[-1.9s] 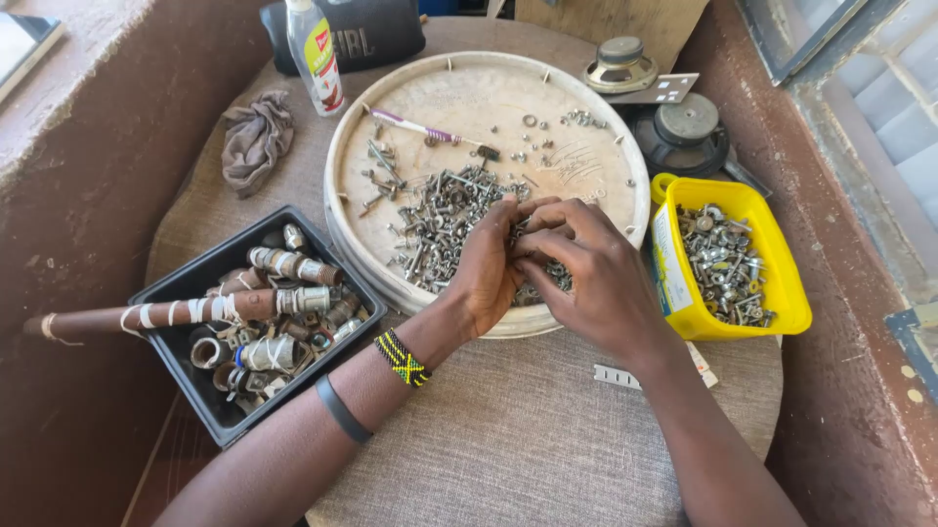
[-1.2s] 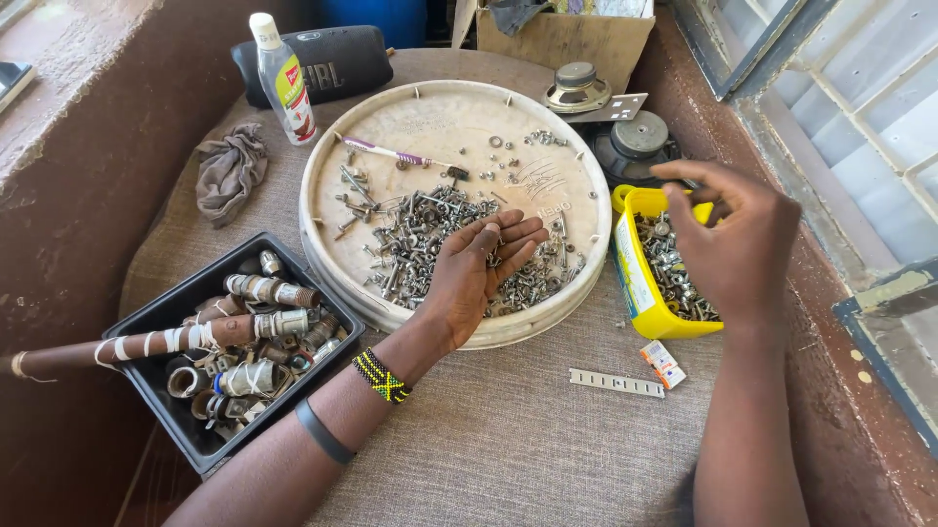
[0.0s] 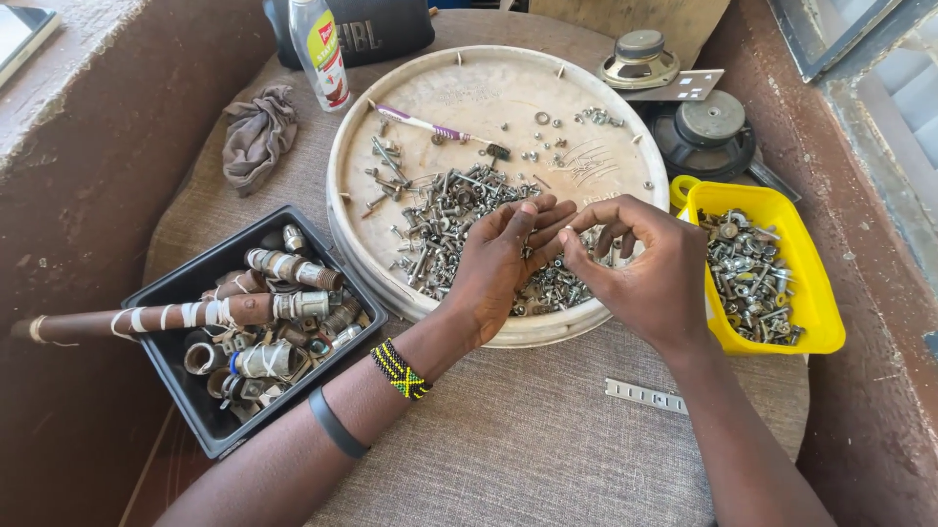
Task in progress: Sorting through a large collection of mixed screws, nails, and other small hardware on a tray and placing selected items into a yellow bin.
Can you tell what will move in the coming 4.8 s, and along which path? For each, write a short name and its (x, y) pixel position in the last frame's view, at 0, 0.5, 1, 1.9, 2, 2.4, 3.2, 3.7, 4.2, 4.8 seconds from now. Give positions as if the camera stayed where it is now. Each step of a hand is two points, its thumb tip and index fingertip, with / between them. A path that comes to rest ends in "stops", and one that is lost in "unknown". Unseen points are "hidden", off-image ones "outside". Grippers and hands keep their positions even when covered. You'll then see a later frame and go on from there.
handful of small screws and nuts: (526, 246) (534, 249) (536, 250) (540, 260) (534, 251) (534, 251) (535, 250) (532, 247) (530, 243) hidden
small silver screw: hidden hidden hidden (569, 216) (598, 207) (704, 158) hidden hidden hidden hidden
short silver screw: hidden hidden hidden hidden hidden hidden hidden (554, 228) (718, 176) hidden
left hand: (530, 200)/(556, 196) (533, 201)/(569, 217) (536, 194)/(580, 225) (546, 194)/(587, 238) (543, 201)/(581, 219) (547, 213)/(570, 219) (530, 197)/(569, 230) (552, 207)/(563, 259) (528, 232)/(558, 199) (546, 198)/(592, 247)
right hand: (567, 238)/(577, 230) (703, 176)/(702, 170) (736, 167)/(723, 164) (566, 221)/(582, 210) (592, 213)/(608, 204) (707, 167)/(687, 181) (640, 197)/(643, 189) (561, 234)/(554, 224) (728, 179)/(729, 175) (643, 206)/(636, 196)

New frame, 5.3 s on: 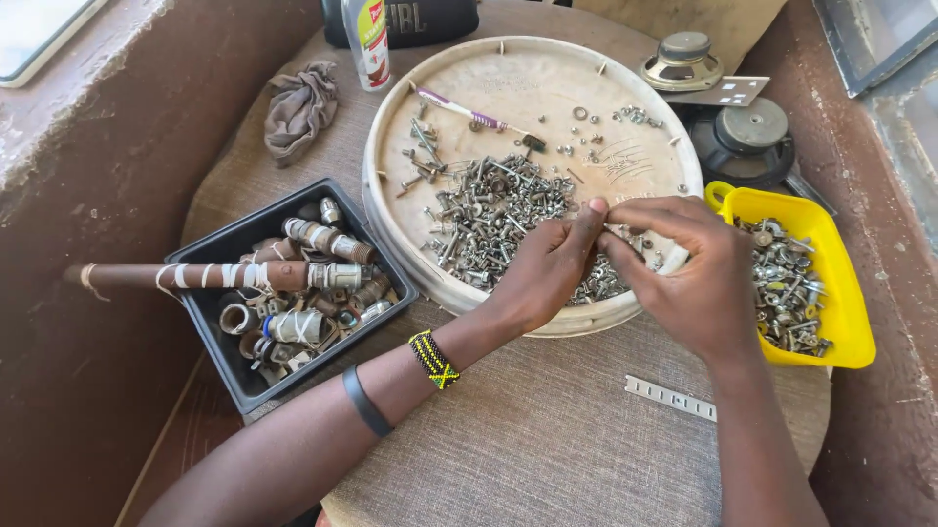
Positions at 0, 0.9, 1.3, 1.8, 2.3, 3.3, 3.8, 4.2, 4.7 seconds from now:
handful of small screws and nuts: hidden (550, 237) (560, 241) (564, 240) (570, 256) (575, 251) (564, 247) (571, 245) (577, 251)
small pale screw: (607, 227) (776, 178) hidden hidden hidden hidden hidden hidden hidden
left hand: (601, 203)/(582, 272) (545, 205)/(584, 191) (556, 209)/(587, 195) (549, 186)/(599, 196) (592, 242)/(622, 210) (573, 194)/(623, 214) (560, 195)/(608, 207) (575, 193)/(623, 213) (582, 196)/(631, 220)
right hand: (604, 240)/(609, 208) (787, 186)/(771, 180) (805, 182)/(790, 170) (578, 255)/(578, 234) (603, 241)/(600, 225) (681, 216)/(662, 197) (576, 258)/(573, 249) (712, 190)/(720, 188) (757, 183)/(751, 169)

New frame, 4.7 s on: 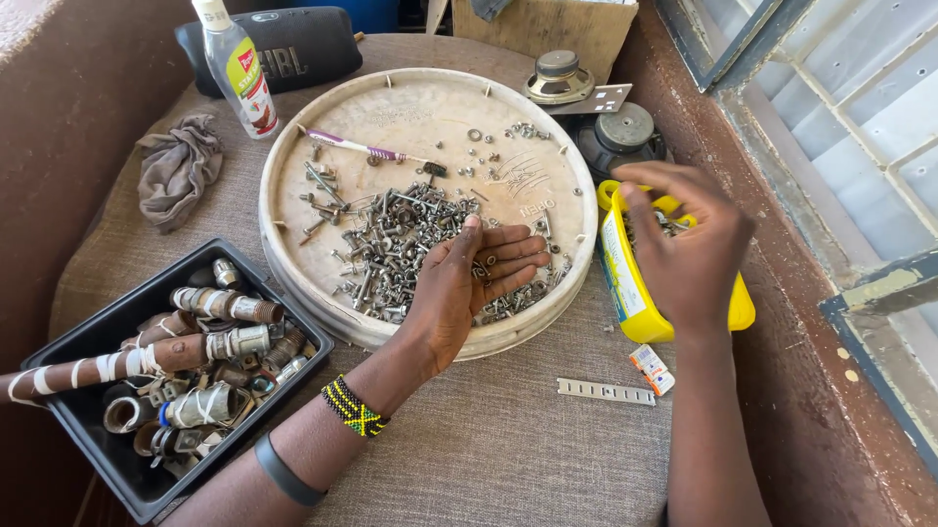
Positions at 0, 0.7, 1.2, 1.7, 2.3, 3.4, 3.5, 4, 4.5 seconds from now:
thin silver screw: hidden hidden hidden (486, 242) (672, 164) hidden hidden hidden hidden
thin nail: hidden hidden hidden hidden (500, 235) (487, 242) (496, 237) (491, 239) (479, 239)
left hand: (477, 215)/(529, 230) (481, 225)/(535, 245) (489, 247)/(514, 232) (470, 222)/(507, 222) (485, 240)/(502, 227) (476, 229)/(512, 222) (485, 241)/(513, 216) (494, 252)/(508, 227) (455, 219)/(504, 218)
right hand: (624, 181)/(616, 170) (531, 241)/(526, 222) (645, 186)/(648, 173) (506, 257)/(492, 249) (681, 165)/(679, 158) (496, 256)/(489, 255) (511, 247)/(505, 243) (664, 186)/(678, 159) (495, 268)/(483, 252)

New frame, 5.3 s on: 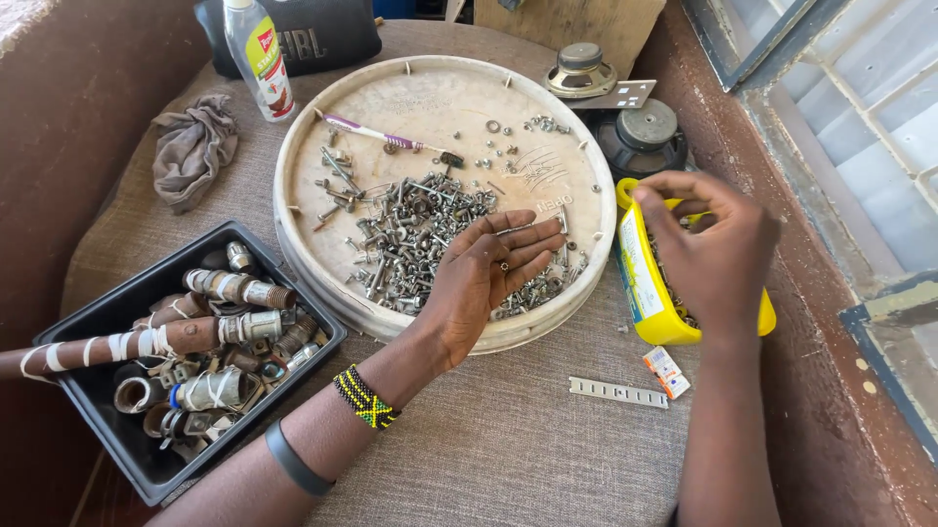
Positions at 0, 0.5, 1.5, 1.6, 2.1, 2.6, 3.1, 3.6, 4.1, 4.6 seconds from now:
thin nail: (513, 230) (516, 226) (538, 244) (541, 243) (573, 228) hidden hidden hidden hidden hidden
left hand: (505, 244)/(530, 219) (492, 220)/(527, 211) (507, 222)/(542, 214) (510, 221)/(546, 216) (520, 245)/(549, 212) (499, 250)/(521, 191) (496, 257)/(525, 194) (501, 258)/(535, 196) (500, 249)/(523, 192) (520, 270)/(540, 204)
right hand: (642, 188)/(642, 186) (545, 241)/(530, 226) (525, 249)/(514, 222) (525, 248)/(520, 227) (576, 210)/(574, 205) (635, 196)/(622, 179) (513, 257)/(507, 241) (697, 181)/(695, 168) (503, 261)/(499, 231) (522, 254)/(514, 247)

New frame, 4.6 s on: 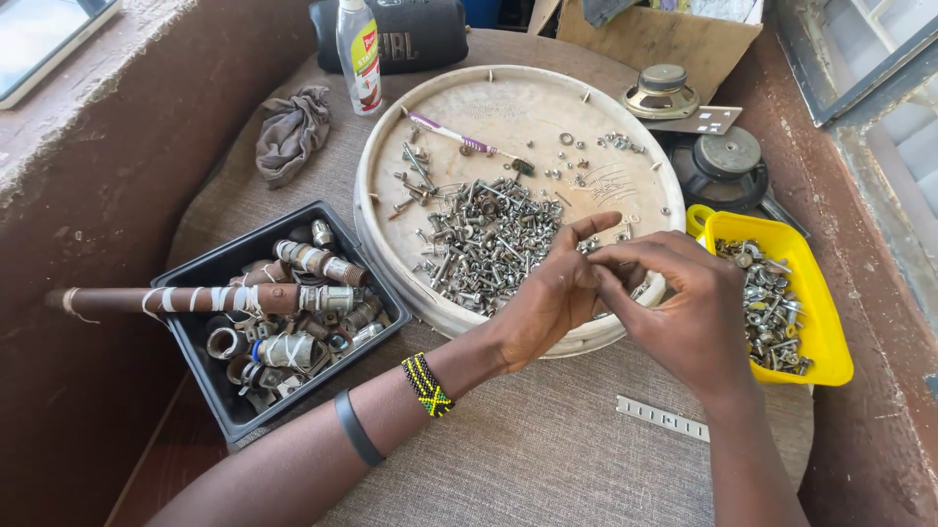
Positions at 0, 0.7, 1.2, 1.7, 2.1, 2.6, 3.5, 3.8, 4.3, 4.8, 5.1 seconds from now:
small brass piece: hidden hidden hidden hidden (603, 248) (620, 232) hidden hidden hidden hidden hidden
left hand: (589, 283)/(615, 221) (615, 308)/(669, 281) (548, 230)/(578, 209) (557, 279)/(583, 272) (603, 259)/(602, 239) (606, 228)/(619, 231) (580, 271)/(600, 260) (561, 289)/(599, 266) (554, 273)/(556, 258) (547, 243)/(547, 243) (544, 237)/(546, 237)
right hand: (597, 267)/(590, 259) (739, 218)/(743, 220) (677, 261)/(675, 241) (633, 270)/(626, 260) (618, 247)/(617, 239) (617, 243)/(617, 225) (416, 309)/(376, 276) (632, 259)/(619, 214) (624, 307)/(611, 241) (610, 311)/(601, 260) (593, 296)/(570, 262)

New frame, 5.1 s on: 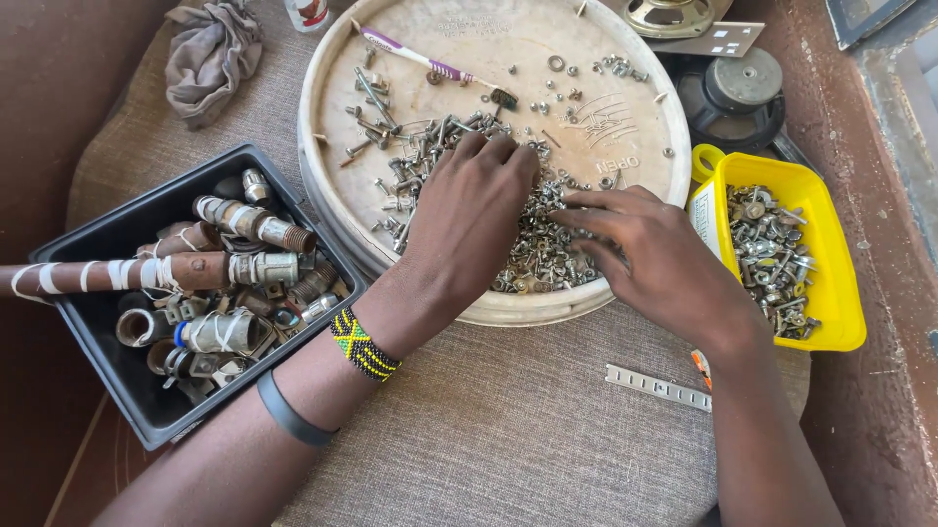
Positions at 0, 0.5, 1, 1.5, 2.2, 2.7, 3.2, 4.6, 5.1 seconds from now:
handful of bolts and washers: hidden hidden hidden (561, 193) (554, 198) (540, 195) (536, 189) (550, 178) (533, 160)
left hand: (520, 181)/(522, 182) (489, 194)/(527, 163) (545, 146)/(578, 127) (518, 151)/(569, 166) (534, 167)/(575, 172) (539, 180)/(577, 167) (531, 162)/(569, 158) (534, 161)/(562, 154) (510, 148)/(537, 137)
right hand: (576, 252)/(550, 212) (553, 251)/(547, 211) (596, 184)/(596, 154) (594, 175)/(579, 150) (607, 180)/(588, 159) (537, 238)/(540, 221) (548, 222)/(542, 198) (576, 193)/(583, 172) (563, 237)/(559, 212)

